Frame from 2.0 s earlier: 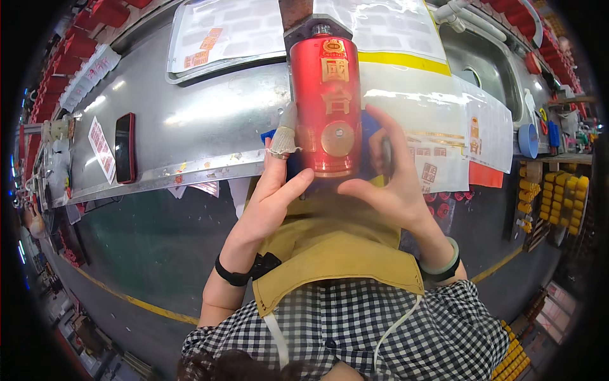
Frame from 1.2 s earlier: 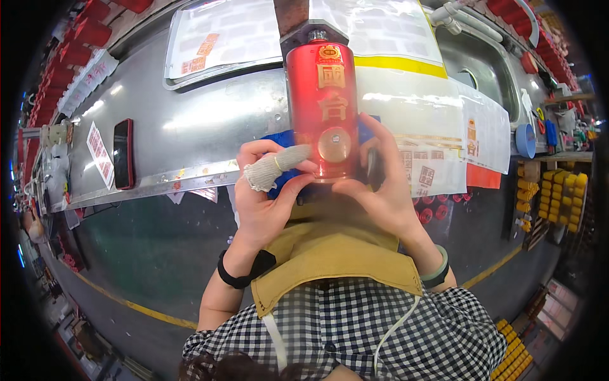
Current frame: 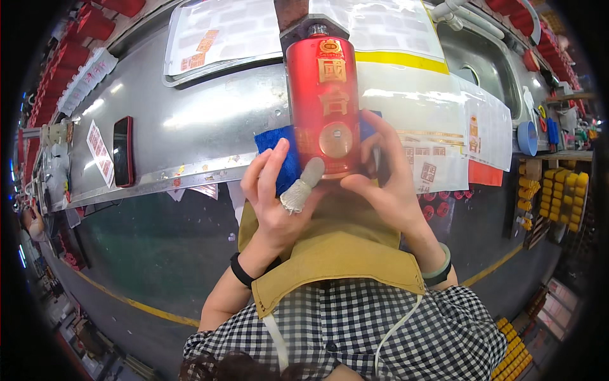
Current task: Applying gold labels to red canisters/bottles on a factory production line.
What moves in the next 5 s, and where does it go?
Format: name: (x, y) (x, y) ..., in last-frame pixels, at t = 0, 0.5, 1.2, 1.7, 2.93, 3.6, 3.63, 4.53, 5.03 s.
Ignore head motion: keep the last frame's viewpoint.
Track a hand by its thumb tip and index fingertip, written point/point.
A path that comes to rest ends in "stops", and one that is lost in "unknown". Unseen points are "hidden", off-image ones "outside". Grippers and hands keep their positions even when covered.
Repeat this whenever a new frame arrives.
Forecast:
black scraper card: (377, 162) (396, 148) (393, 122) (404, 107) (381, 163) (378, 161) (378, 162) (359, 184) (358, 184)
left hand: (316, 184)/(284, 152) (322, 179)/(298, 134) (321, 174)/(314, 140) (315, 166)/(323, 154) (314, 173)/(300, 118) (315, 170)/(300, 115) (315, 170)/(300, 115) (334, 161)/(295, 95) (337, 164)/(292, 97)
right hand: (336, 185)/(365, 116) (383, 147)/(386, 108) (402, 121)/(405, 81) (408, 110)/(409, 74) (344, 174)/(360, 137) (342, 173)/(361, 137) (342, 173)/(362, 136) (365, 175)/(369, 156) (366, 174)/(369, 155)

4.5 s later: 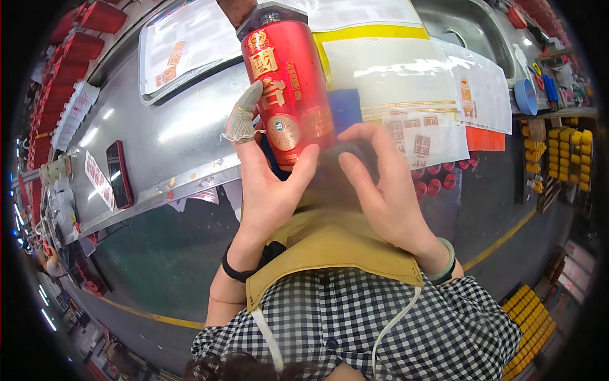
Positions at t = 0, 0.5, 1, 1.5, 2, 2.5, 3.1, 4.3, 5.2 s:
black scraper card: (341, 170) (340, 170) (372, 108) (344, 65) (307, 20) hidden hidden (294, 189) (294, 196)
left hand: (311, 149)/(259, 89) (314, 152)/(257, 91) (307, 158)/(316, 159) (309, 154)/(258, 112) (320, 158)/(252, 108) (308, 160)/(256, 110) (307, 156)/(249, 105) (309, 155)/(265, 108) (299, 155)/(272, 120)
right hand: (346, 159)/(348, 138) (347, 157)/(348, 137) (387, 105)/(376, 75) (327, 182)/(303, 164) (313, 58)/(311, 42) (303, 156)/(291, 150) (308, 168)/(302, 167) (326, 194)/(309, 196) (332, 192)/(312, 189)

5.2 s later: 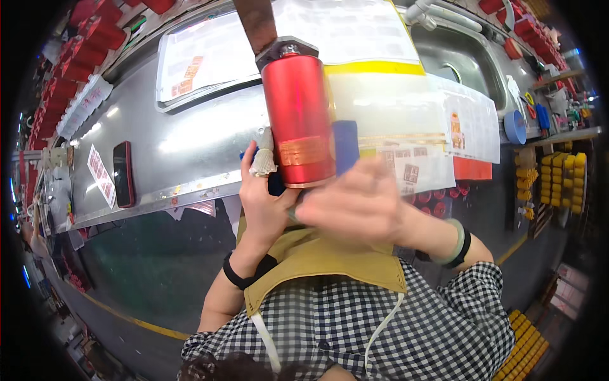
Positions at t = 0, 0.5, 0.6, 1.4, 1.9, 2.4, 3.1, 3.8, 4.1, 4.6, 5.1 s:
black scraper card: (295, 211) (321, 91) (302, 137) (375, 156) (405, 165) (400, 174) (390, 183) hidden hidden hidden (452, 49)
small gold square label: (193, 68) (193, 68) (193, 68) (193, 68) (193, 68) (204, 55) (225, 83) (327, 110) (330, 111) (420, 46) (434, 41)
left hand: (298, 177)/(277, 144) (304, 179)/(262, 134) (309, 178)/(270, 133) (305, 173)/(272, 129) (187, 105)/(170, 87) (205, 59)/(200, 62) (228, 93)/(229, 77) (315, 146)/(334, 135) (330, 161)/(348, 148) (338, 206)/(317, 124) (322, 179)/(258, 106)
right hand: (327, 210)/(311, 206) (331, 103)/(334, 91) (316, 129)/(316, 118) (409, 191)/(416, 172) (388, 157)/(389, 142) (381, 169)/(383, 155) (370, 178)/(372, 164) (335, 100)/(321, 127) (343, 117)/(334, 132) (426, 50)/(433, 51) (445, 48)/(450, 49)

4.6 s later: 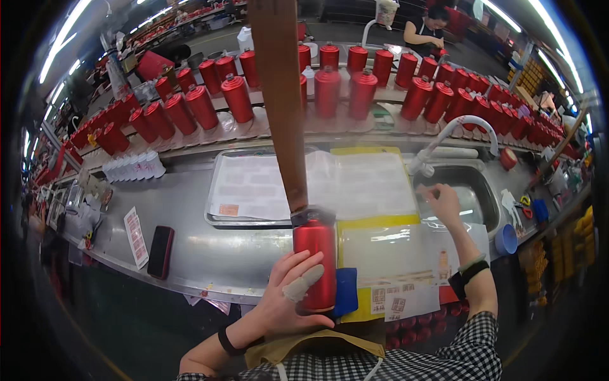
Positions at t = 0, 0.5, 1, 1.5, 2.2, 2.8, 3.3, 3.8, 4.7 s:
black scraper card: hidden (444, 193) (350, 268) (354, 242) (343, 239) (347, 237) (343, 243) (344, 241) (329, 291)
small gold square label: (422, 190) (430, 188) (320, 255) (318, 251) stops
left hand: (334, 321)/(327, 270) (326, 303)/(291, 249) (322, 308)/(291, 253) (317, 267)/(300, 235) (319, 269)/(304, 239) (295, 254)/(295, 236) (317, 268)/(302, 240) (315, 267)/(303, 240) (306, 263)/(301, 239)
right hand: (426, 194)/(432, 194) (439, 193)/(443, 193) (329, 266)/(330, 252) (332, 236)/(347, 226) (318, 238)/(335, 233) (322, 233)/(334, 232) (317, 240)/(334, 238) (319, 239)/(335, 237) (327, 283)/(331, 275)

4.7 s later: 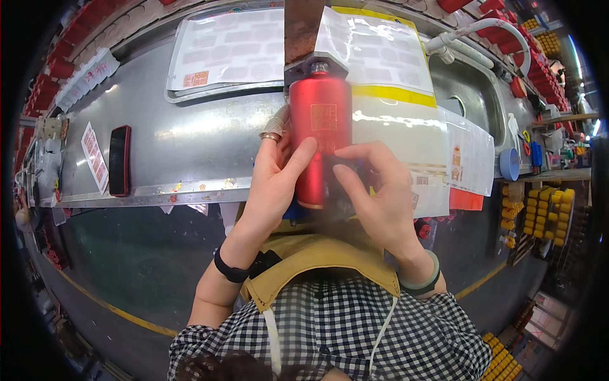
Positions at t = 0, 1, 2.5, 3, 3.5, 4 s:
black scraper card: (343, 181) (376, 121) (352, 98) (367, 99) (390, 109) hidden
left hand: (310, 139)/(299, 106) (305, 132)/(289, 102) (311, 139)/(284, 102) (241, 113)/(255, 97) (303, 116)/(292, 84) (242, 96)/(263, 84)
right hand: (340, 170)/(345, 158) (352, 106)/(347, 113) (361, 124)/(350, 109) (375, 111)/(361, 94) (399, 98)/(391, 81) (311, 130)/(301, 120)

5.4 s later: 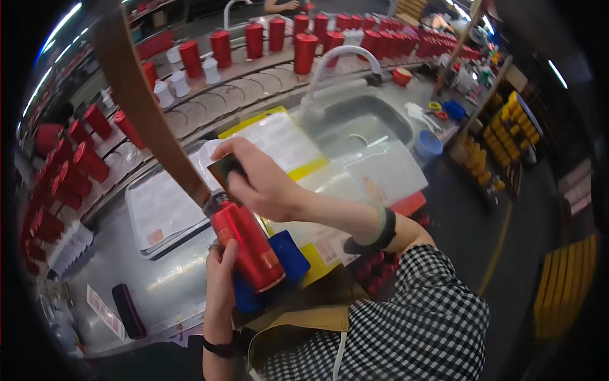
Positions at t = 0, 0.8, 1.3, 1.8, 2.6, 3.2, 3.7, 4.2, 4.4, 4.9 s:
red bottle with gold characters: (247, 245) (426, 242) (434, 240) (419, 238) hidden hidden hidden hidden hidden hidden
black scraper card: (226, 170) (452, 239) hidden hidden hidden hidden (340, 214) (298, 273) (289, 261) (288, 263)
plain red bottle: hidden hidden hidden hidden (126, 127) (154, 116) (109, 213) (257, 254) (250, 243) (248, 243)
left hand: (229, 240)/(237, 234) (383, 273)/(387, 209) (207, 247)/(205, 242) (130, 266)/(123, 255) (126, 166)/(114, 153) (159, 105)/(138, 100) (88, 208)/(86, 189) (220, 223)/(245, 219) (218, 211)/(237, 212) (171, 236)/(158, 225)
right hand: (229, 179)/(221, 157) (441, 236)/(441, 233) (437, 243)/(437, 242) (418, 240)/(420, 243) (454, 140)/(451, 131) (444, 169)/(441, 164) (324, 214)/(318, 203) (279, 303)/(269, 230) (274, 291)/(263, 216) (272, 281)/(262, 223)

